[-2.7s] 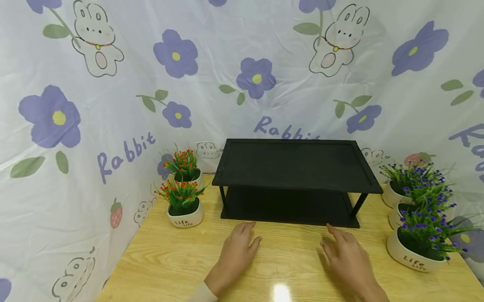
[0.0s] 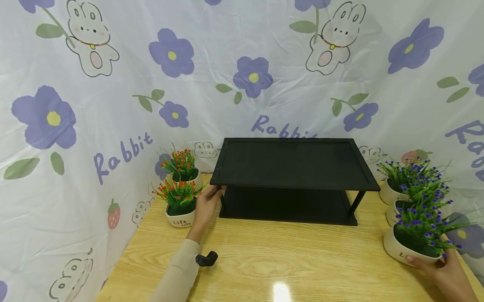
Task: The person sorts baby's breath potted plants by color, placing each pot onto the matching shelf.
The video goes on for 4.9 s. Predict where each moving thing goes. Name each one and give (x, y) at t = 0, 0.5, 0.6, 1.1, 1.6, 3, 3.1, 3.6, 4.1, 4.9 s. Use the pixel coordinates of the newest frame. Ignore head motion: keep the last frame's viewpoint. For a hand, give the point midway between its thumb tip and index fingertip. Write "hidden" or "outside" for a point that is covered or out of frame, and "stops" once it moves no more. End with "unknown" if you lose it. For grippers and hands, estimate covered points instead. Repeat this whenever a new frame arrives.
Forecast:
purple baby's breath in white pot: (416, 237) (416, 237) (416, 237) (416, 238) (419, 235) (433, 202) (435, 198) (435, 181) (425, 166) (386, 141)
right hand: (414, 242) (412, 238) (413, 238) (411, 242) (408, 235) (431, 212) (433, 209) (433, 190) (407, 174) (386, 145)

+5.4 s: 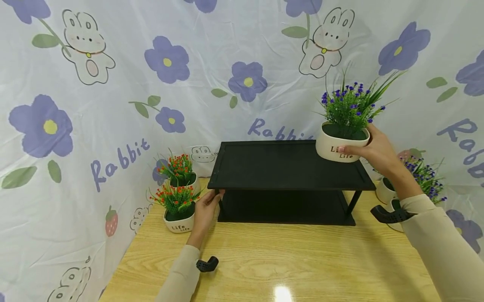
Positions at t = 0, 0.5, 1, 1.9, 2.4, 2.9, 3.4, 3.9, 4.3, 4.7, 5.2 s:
purple baby's breath in white pot: (345, 130) (308, 126) (277, 126) (241, 125) (239, 135) (241, 141) stops
right hand: (345, 133) (306, 129) (275, 128) (239, 129) (236, 138) (237, 145) (238, 145) (240, 143) (256, 136) (277, 133) (309, 139)

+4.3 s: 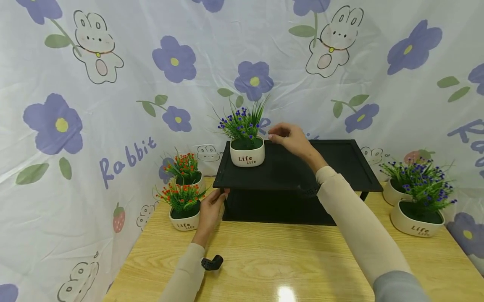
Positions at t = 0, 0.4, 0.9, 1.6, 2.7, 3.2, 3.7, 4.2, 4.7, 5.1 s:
right hand: (262, 135) (283, 133) (315, 138) (371, 159) (448, 196) (445, 209) (426, 208) (418, 211) stops

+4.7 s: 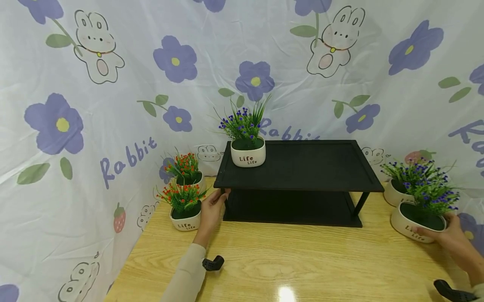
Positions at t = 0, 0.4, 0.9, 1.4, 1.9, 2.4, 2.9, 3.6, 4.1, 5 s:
purple baby's breath in white pot: (422, 216) (421, 215) (421, 216) (421, 216) (421, 214) (425, 207) (428, 201) (433, 184) (430, 169) (397, 140)
right hand: (421, 215) (418, 215) (418, 216) (419, 218) (418, 215) (422, 209) (424, 203) (430, 187) (428, 172) (394, 144)

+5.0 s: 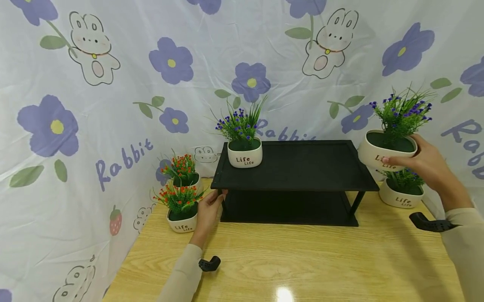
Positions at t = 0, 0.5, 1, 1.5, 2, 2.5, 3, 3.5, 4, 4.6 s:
purple baby's breath in white pot: (391, 140) (372, 131) (342, 128) (315, 128) (297, 131) (289, 135) (288, 141) stops
right hand: (388, 144) (368, 137) (340, 132) (313, 131) (295, 134) (286, 139) (285, 143) (286, 145) (286, 146) (290, 140)

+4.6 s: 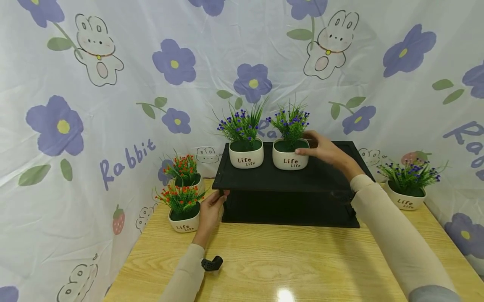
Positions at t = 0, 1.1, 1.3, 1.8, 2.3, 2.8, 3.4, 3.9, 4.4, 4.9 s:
right hand: (292, 141) (361, 148) (376, 155) (410, 177) (413, 192) (414, 190) (409, 191) (404, 193) (398, 195) (397, 196)

